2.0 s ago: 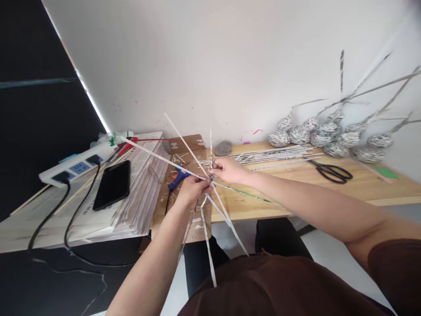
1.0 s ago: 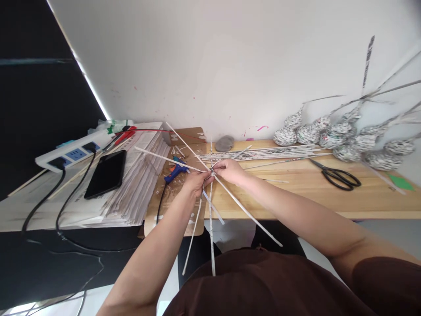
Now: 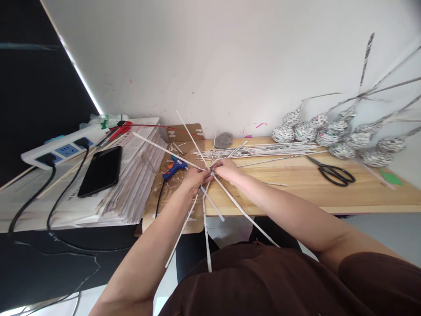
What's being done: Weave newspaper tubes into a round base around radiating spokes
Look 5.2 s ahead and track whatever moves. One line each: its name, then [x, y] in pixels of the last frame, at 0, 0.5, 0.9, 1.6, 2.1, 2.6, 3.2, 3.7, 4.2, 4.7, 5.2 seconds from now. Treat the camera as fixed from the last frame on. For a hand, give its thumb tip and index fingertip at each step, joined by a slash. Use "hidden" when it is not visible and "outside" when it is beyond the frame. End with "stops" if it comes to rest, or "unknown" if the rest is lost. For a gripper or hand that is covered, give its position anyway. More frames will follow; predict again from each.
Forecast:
woven newspaper tube base with spokes: [212, 173] [212, 171] [211, 171] [210, 171] [213, 171] [217, 171] [220, 170] stops
left hand: [215, 172]/[210, 170] [215, 170]/[210, 168] [214, 170]/[210, 166] [209, 169]/[208, 167] [215, 167]/[211, 166] [223, 167]/[216, 167] [227, 169]/[221, 167] [225, 170]/[219, 168] [224, 170]/[218, 168] [223, 170]/[218, 164] [225, 171]/[222, 165]
right hand: [214, 171]/[211, 170] [218, 165]/[215, 162] [215, 169]/[211, 172] [219, 167]/[212, 171] [219, 166]/[216, 167] [222, 166]/[222, 169] [218, 160]/[221, 163] [227, 167]/[226, 169] [226, 164]/[226, 167] [227, 168]/[225, 167] [234, 171]/[231, 171]

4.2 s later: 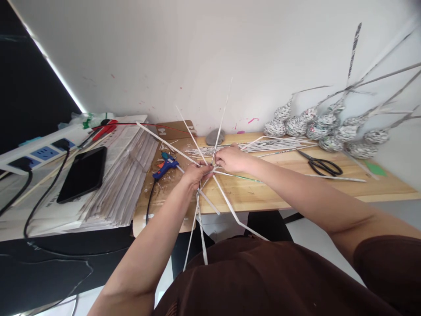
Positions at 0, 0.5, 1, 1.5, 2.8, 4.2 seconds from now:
left hand: [215, 167]/[209, 165] [214, 167]/[210, 161] [216, 168]/[213, 163] [215, 168]/[212, 162] [216, 170]/[214, 163] [222, 167]/[217, 167]
right hand: [218, 161]/[217, 164] [218, 165]/[216, 164] [225, 168]/[223, 167] [228, 168]/[227, 172] [221, 173]/[219, 173] [223, 167]/[219, 169]

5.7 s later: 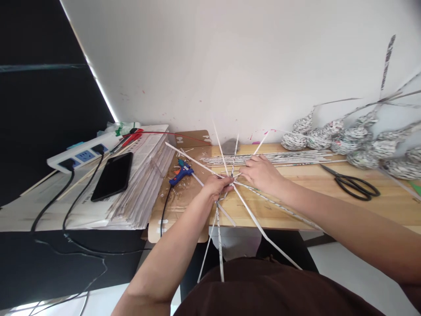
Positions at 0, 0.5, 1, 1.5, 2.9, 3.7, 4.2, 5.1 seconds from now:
woven newspaper tube base with spokes: [233, 179] [231, 180] [232, 180] [231, 177] [236, 178] [237, 177] [242, 177] [240, 180]
left hand: [238, 179]/[231, 179] [236, 179]/[230, 178] [237, 179]/[232, 178] [235, 173]/[232, 176] [238, 178]/[234, 176] [232, 167]/[234, 172] [247, 178]/[240, 177] [245, 176]/[238, 178]
right hand: [241, 175]/[244, 176] [243, 180]/[238, 183] [245, 185]/[237, 185] [232, 179]/[236, 179] [234, 178]/[241, 180] unknown

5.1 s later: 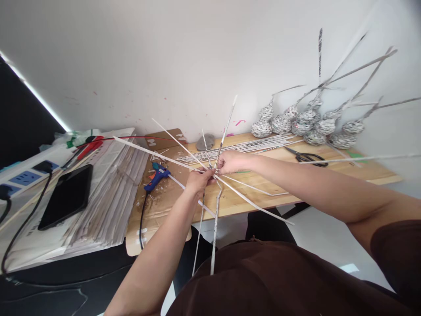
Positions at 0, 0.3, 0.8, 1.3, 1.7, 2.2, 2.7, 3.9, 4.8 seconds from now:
woven newspaper tube base with spokes: [215, 173] [215, 173] [213, 172] [214, 171] [213, 171] [212, 171] [213, 173] [210, 172] [210, 156]
left hand: [219, 168]/[213, 171] [217, 168]/[212, 171] [219, 169]/[212, 171] [217, 168]/[213, 169] [217, 169]/[214, 168] [216, 168]/[212, 169] [217, 168]/[212, 168] [211, 164]/[208, 168] [202, 155]/[209, 161]
right hand: [219, 175]/[221, 173] [220, 175]/[222, 174] [226, 171]/[227, 169] [220, 175]/[221, 173] [213, 173]/[218, 173] [213, 178]/[216, 175] [217, 175]/[219, 176] [216, 170]/[215, 174] [207, 155]/[214, 155]

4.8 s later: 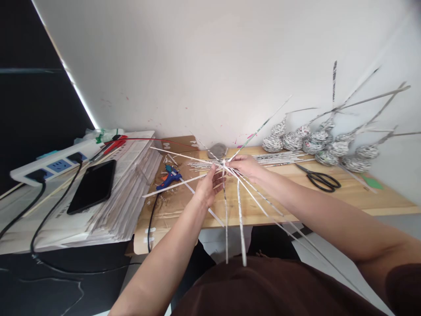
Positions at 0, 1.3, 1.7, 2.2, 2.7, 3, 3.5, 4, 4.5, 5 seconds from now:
woven newspaper tube base with spokes: [224, 165] [231, 172] [229, 173] [232, 166] stops
left hand: [216, 163]/[221, 170] [225, 187]/[222, 183] [236, 178]/[229, 167] [237, 160]/[236, 161] [233, 160]/[232, 163] [236, 164]/[232, 165] [233, 164]/[228, 164] [230, 162]/[228, 162] [234, 159]/[229, 163] [234, 160]/[230, 165]
right hand: [221, 164]/[227, 165] [231, 173]/[230, 171] [230, 173]/[228, 172] [231, 167]/[231, 169] [235, 165]/[234, 166] [236, 165]/[233, 166] [235, 164]/[233, 165] [235, 164]/[233, 165] [239, 166]/[233, 164] [245, 166]/[243, 166]

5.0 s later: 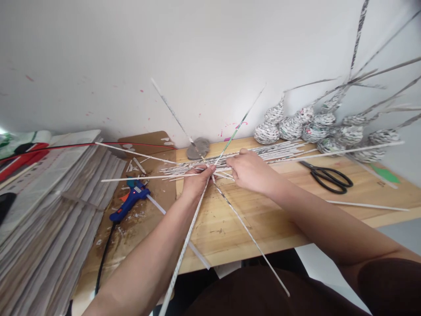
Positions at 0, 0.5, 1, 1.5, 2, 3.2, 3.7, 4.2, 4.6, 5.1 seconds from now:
right hand: [234, 170]/[231, 170] [232, 172]/[231, 176] [230, 172]/[235, 178] [223, 172]/[223, 178] [219, 181]/[228, 182] [217, 172]/[220, 169] [218, 172]/[224, 172] [216, 165]/[218, 166] [215, 163]/[222, 166] [218, 170]/[221, 171]

